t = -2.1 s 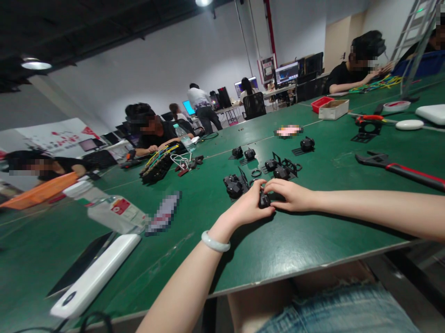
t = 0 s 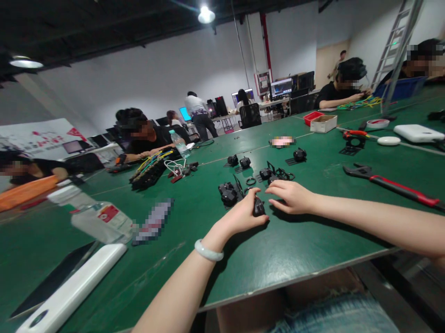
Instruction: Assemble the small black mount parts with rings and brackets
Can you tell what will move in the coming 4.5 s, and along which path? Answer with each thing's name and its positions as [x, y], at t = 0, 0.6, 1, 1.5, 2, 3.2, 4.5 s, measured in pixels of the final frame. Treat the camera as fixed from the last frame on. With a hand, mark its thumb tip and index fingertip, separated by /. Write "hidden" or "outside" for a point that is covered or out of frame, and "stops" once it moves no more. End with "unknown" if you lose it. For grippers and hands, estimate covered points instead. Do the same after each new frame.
black mount with ring and bracket: [259, 206] [256, 205] [253, 201] [249, 196] [249, 198] [256, 211] [262, 215]
adjustable wrench with red and black handle: [386, 183] [386, 183] [386, 183] [372, 181] [354, 163] [287, 214] [289, 216]
left hand: [267, 219]/[263, 191] [266, 218]/[260, 198] [263, 210]/[259, 197] [257, 205]/[257, 191] [257, 208]/[256, 192] [254, 215]/[269, 205] [268, 223]/[273, 208]

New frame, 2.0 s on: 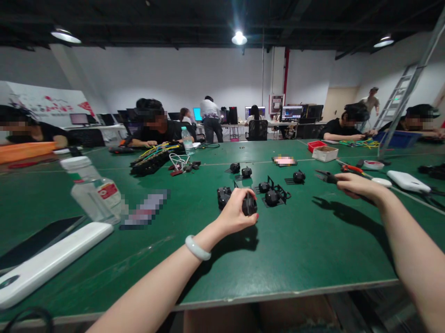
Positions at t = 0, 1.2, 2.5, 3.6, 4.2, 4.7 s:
black mount with ring and bracket: [249, 204] [255, 217] [259, 222] [257, 220] stops
adjustable wrench with red and black handle: [348, 185] [290, 215] [291, 218] [282, 224] [276, 227] [276, 228]
left hand: [254, 215]/[256, 200] [252, 220]/[266, 214] [264, 230]/[270, 218] [265, 237]/[266, 206] stops
right hand: [338, 188]/[338, 191] [282, 226]/[285, 215] [282, 246]/[289, 220] [279, 248]/[287, 225] stops

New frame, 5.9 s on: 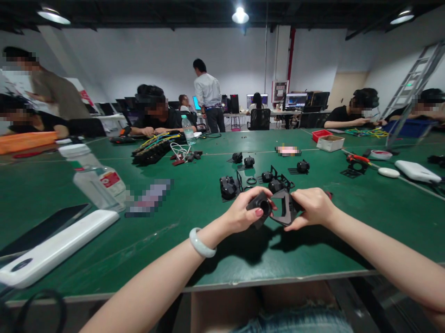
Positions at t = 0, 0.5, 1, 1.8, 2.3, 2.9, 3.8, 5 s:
adjustable wrench with red and black handle: [300, 204] [298, 208] [298, 208] [294, 215] [295, 210] [295, 215] [310, 205] [359, 189]
left hand: [264, 212]/[272, 198] [268, 216]/[277, 202] [269, 217]/[277, 204] [272, 226]/[273, 197] [269, 219]/[273, 195] [272, 229]/[274, 199] [266, 218]/[266, 201] [268, 221]/[261, 202]
right hand: [288, 230]/[297, 207] [286, 234]/[294, 209] [287, 235]/[295, 211] [285, 242]/[297, 218] [286, 238]/[296, 215] [286, 244]/[299, 220] [297, 226]/[304, 208] [339, 185]/[351, 187]

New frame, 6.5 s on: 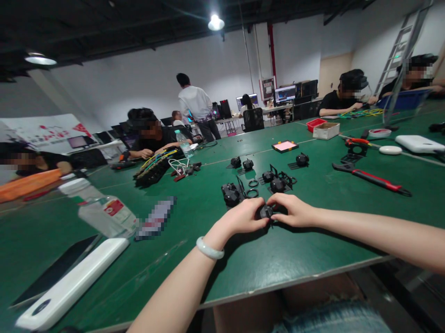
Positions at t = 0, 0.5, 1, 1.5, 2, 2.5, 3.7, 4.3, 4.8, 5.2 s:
left hand: [268, 221]/[267, 212] [268, 221]/[266, 214] [269, 221]/[266, 213] [268, 220]/[266, 213] [270, 222]/[270, 211] [273, 225]/[275, 203] [282, 226]/[278, 203] [281, 227]/[278, 205] [281, 230]/[277, 205] [272, 225]/[270, 205]
right hand: [276, 220]/[268, 208] [275, 218]/[269, 208] [276, 218]/[269, 208] [276, 218]/[269, 208] [276, 228]/[265, 200] [277, 231]/[264, 202] [282, 223]/[275, 209] [280, 222]/[277, 212] [280, 223]/[278, 213] [281, 222]/[274, 208]

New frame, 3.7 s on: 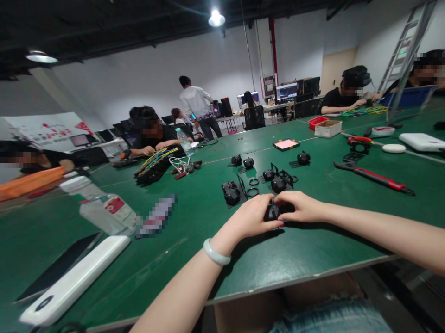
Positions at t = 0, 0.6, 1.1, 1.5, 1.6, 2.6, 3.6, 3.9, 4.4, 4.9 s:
left hand: [282, 225]/[279, 202] [281, 226]/[278, 204] [281, 229]/[278, 204] [273, 224]/[270, 204] [272, 224]/[271, 208] [273, 222]/[271, 213] [273, 221]/[270, 213] stops
right hand: [282, 221]/[275, 208] [281, 221]/[278, 211] [280, 222]/[278, 211] [282, 221]/[275, 207] [281, 221]/[275, 207] [281, 220]/[275, 207] [281, 220]/[277, 212] [281, 220]/[277, 212] [282, 221]/[276, 215] [278, 218]/[280, 219]

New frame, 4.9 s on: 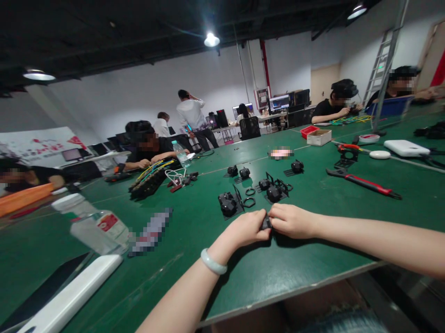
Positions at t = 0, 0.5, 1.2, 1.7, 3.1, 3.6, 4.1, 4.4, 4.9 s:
right hand: [275, 228]/[277, 229] [276, 229]/[276, 228] [279, 232]/[271, 221] [278, 231]/[271, 220] [276, 228]/[271, 219] [281, 235]/[272, 220] [280, 232]/[271, 220] stops

